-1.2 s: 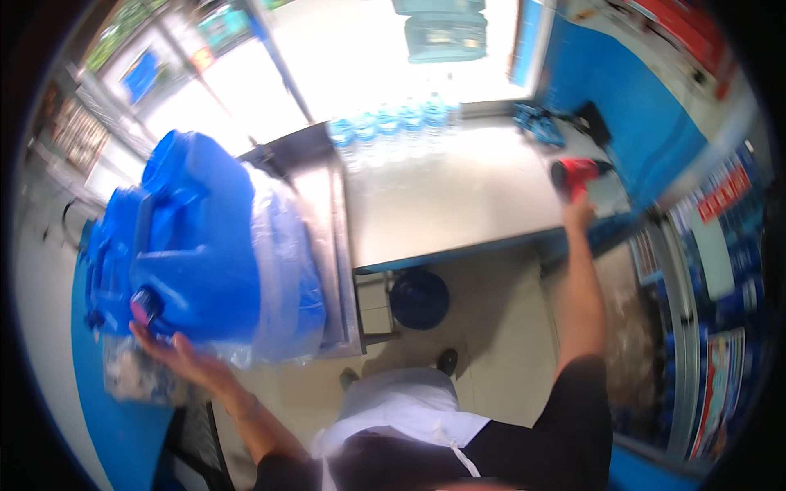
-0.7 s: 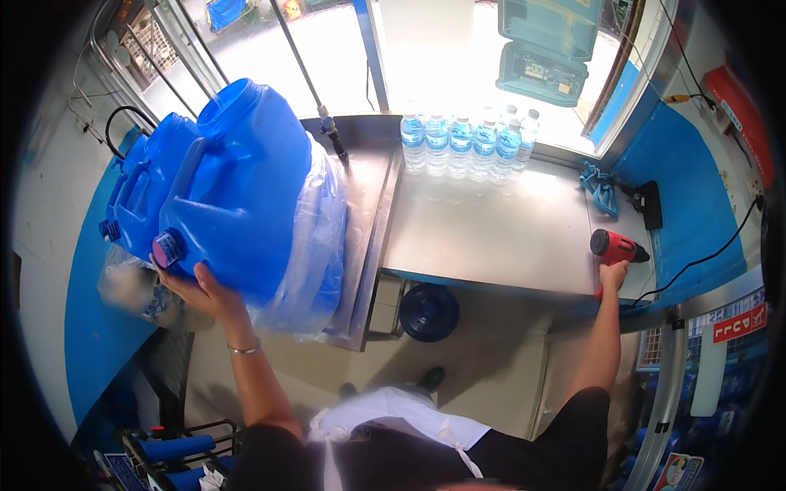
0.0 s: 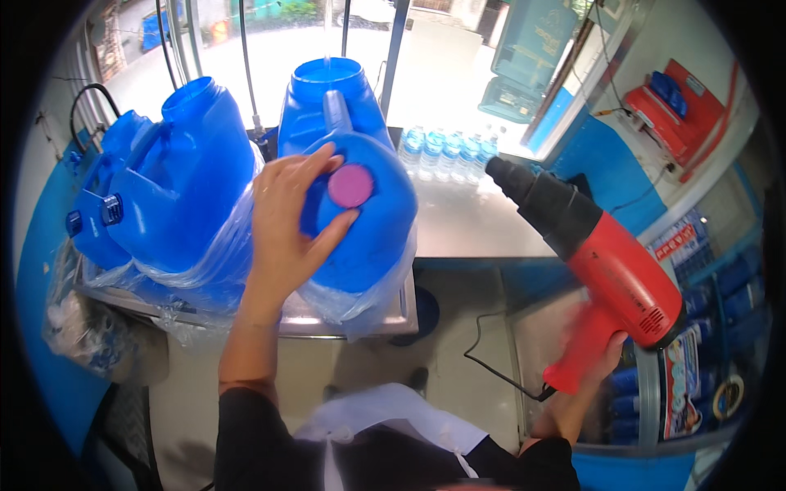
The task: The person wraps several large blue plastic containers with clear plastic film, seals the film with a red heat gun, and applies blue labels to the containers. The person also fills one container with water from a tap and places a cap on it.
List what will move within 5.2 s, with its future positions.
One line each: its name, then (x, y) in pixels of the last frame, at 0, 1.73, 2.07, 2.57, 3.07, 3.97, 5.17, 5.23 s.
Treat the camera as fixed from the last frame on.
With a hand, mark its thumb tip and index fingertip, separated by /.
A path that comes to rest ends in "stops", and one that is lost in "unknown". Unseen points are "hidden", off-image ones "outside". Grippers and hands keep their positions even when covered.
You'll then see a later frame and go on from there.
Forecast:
red heat gun: (610, 273) (471, 461) (55, 354) (41, 321) hidden hidden hidden hidden
left hand: (352, 210)/(334, 145) (131, 242)/(104, 202) (138, 216)/(113, 178) (140, 214)/(114, 170) (71, 235)/(51, 212) (95, 219)/(74, 194) (125, 331)/(122, 337) (141, 334)/(138, 340)

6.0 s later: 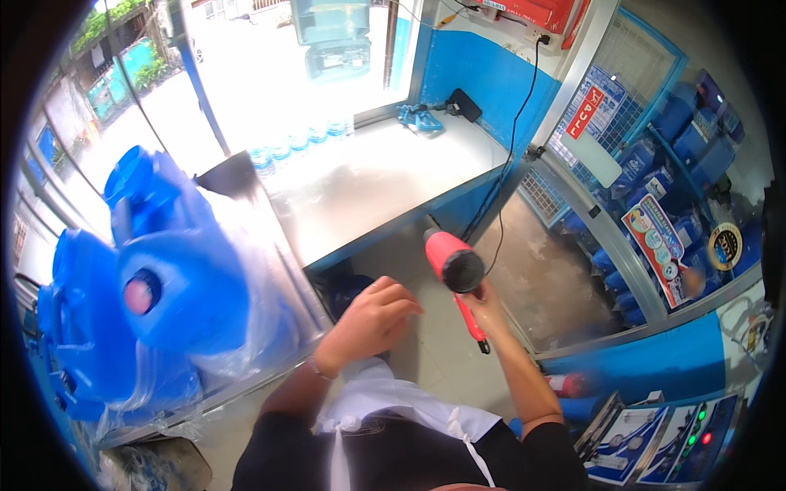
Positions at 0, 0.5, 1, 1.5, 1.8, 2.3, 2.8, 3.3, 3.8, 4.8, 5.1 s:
red heat gun: (452, 264) (448, 176) (460, 140) (457, 133) (457, 133) (457, 133) (457, 133) (457, 133) (457, 133) hidden hidden
large blue container with pink spout cap: (196, 270) (196, 270) (196, 270) (196, 270) (196, 270) (196, 270) (193, 269) (203, 284) (196, 289) (196, 289) (188, 273)
left hand: (399, 315)/(418, 312) (402, 239)/(401, 226) (390, 209)/(383, 202) (388, 209)/(375, 203) (326, 240)/(305, 230) (282, 337)/(254, 335) (263, 354)/(220, 356) (198, 373)/(166, 369) (204, 388)/(183, 391) (329, 398)/(307, 395) (263, 368)/(223, 358)
right hand: (458, 290)/(462, 275) (460, 208)/(460, 187) (453, 164)/(460, 150) (438, 133)/(435, 128) (379, 163)/(371, 158) (360, 221)/(349, 223) (247, 267)/(206, 230) (189, 299)/(148, 254) (184, 308)/(146, 265) (182, 315)/(143, 268) (186, 321)/(143, 272)

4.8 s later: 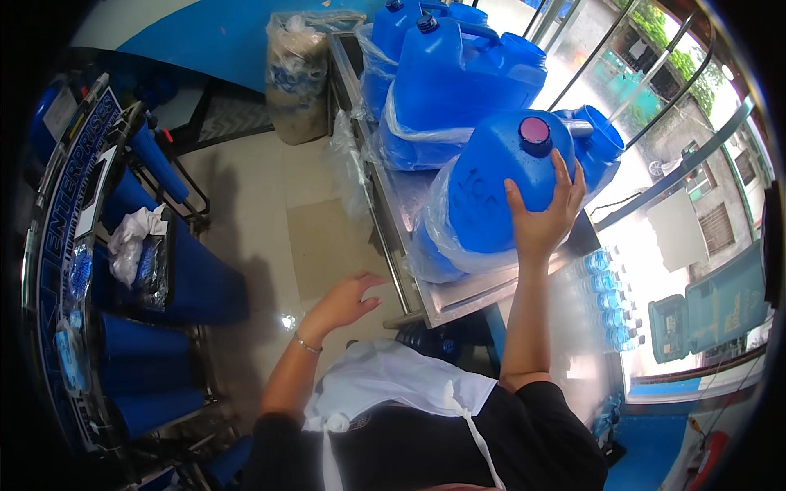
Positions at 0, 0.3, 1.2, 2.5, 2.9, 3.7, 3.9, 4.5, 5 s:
large blue container with pink spout cap: (506, 194) (522, 189) (529, 178) (529, 185) stops
left hand: (378, 301)/(384, 280) (456, 253)/(478, 217) (559, 178)/(567, 133) (552, 172)/(565, 133) (552, 173)/(564, 132) (550, 172)/(563, 132) (550, 172)/(563, 132) (550, 173)/(565, 132) (540, 152)/(548, 109)
right hand: (507, 181)/(554, 152) (503, 184)/(554, 152) (566, 191)/(566, 183) (566, 194)/(563, 191) (564, 192)/(562, 192) (563, 193)/(561, 190) (563, 193)/(562, 190) (559, 203)/(562, 191) (573, 143)/(553, 133)

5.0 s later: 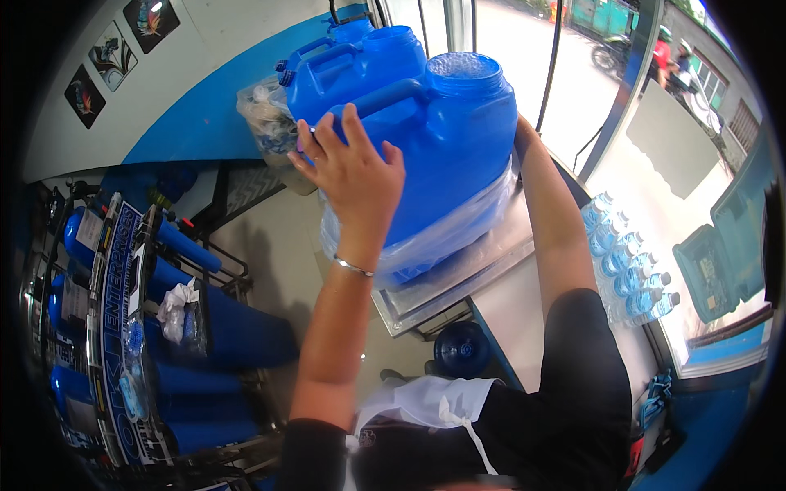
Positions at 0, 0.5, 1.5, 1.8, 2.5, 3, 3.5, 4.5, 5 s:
large blue container with pink spout cap: (427, 172) (409, 190) (373, 207) (373, 206) (390, 205) (409, 191) (402, 198) stops
round blue screw lid: hidden hidden (478, 172) (478, 172) hidden hidden hidden (443, 155) (399, 163)
left hand: (380, 142)/(343, 105) (341, 115)/(306, 101) (329, 122)/(322, 101) (326, 123)/(321, 101) (335, 117)/(319, 99) (356, 111)/(336, 89) (364, 112)/(343, 91) stops
right hand: (471, 100)/(455, 101) (497, 177)/(490, 171) (527, 154)/(527, 156) (509, 153)/(512, 150) (498, 175)/(506, 153) (530, 196)/(543, 177) (547, 199)/(552, 196) (414, 108)/(470, 83) (366, 145)/(419, 102)

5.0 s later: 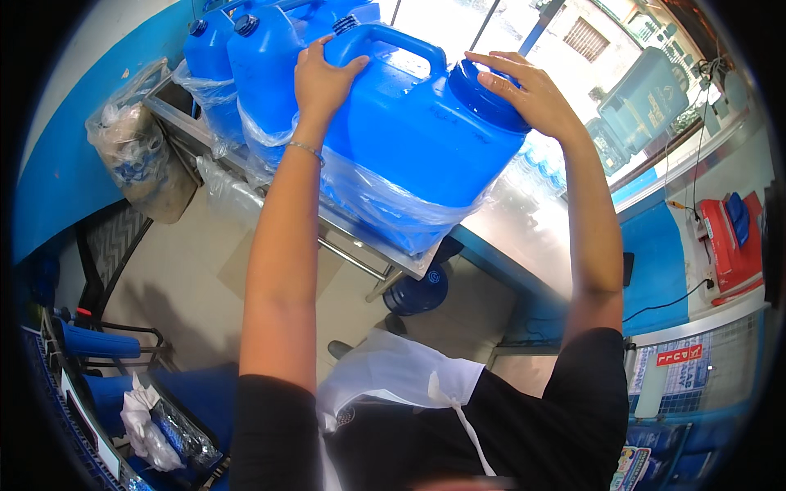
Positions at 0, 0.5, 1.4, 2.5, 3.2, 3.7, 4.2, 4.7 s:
large blue container with pink spout cap: (411, 137) (409, 135) (411, 139) (410, 141) (402, 132) (443, 138) (529, 177) (578, 208)
round blue screw lid: (490, 95) (493, 92) (502, 94) (451, 95) (502, 86) (559, 98) (610, 169) (635, 185)
left hand: (366, 59)/(327, 37) (361, 59)/(323, 39) (374, 57)/(333, 36) (292, 175)/(286, 156) (293, 91)/(308, 91) (313, 139)/(311, 128) (429, 122)/(409, 105) (515, 205)/(497, 185)
right hand: (478, 79)/(478, 51) (488, 128)/(501, 79) (520, 132)/(514, 71) (400, 156)/(396, 131) (460, 131)/(530, 81) (528, 131)/(565, 83) (595, 205)/(616, 168) (633, 211)/(644, 184)

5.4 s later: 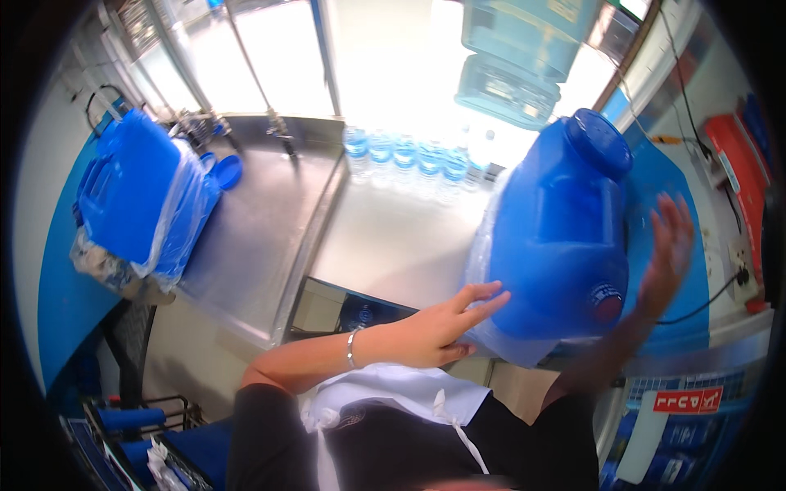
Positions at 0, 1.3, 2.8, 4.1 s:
round blue screw lid: (226, 172) (266, 193) (279, 204) (281, 205)
left hand: (471, 347)/(509, 295) (275, 214)/(274, 209) (301, 431)/(302, 431) (119, 260)/(111, 251)
right hand: (659, 220)/(677, 196) (303, 126)/(294, 126) (303, 151)/(295, 123) (282, 215)/(275, 192)

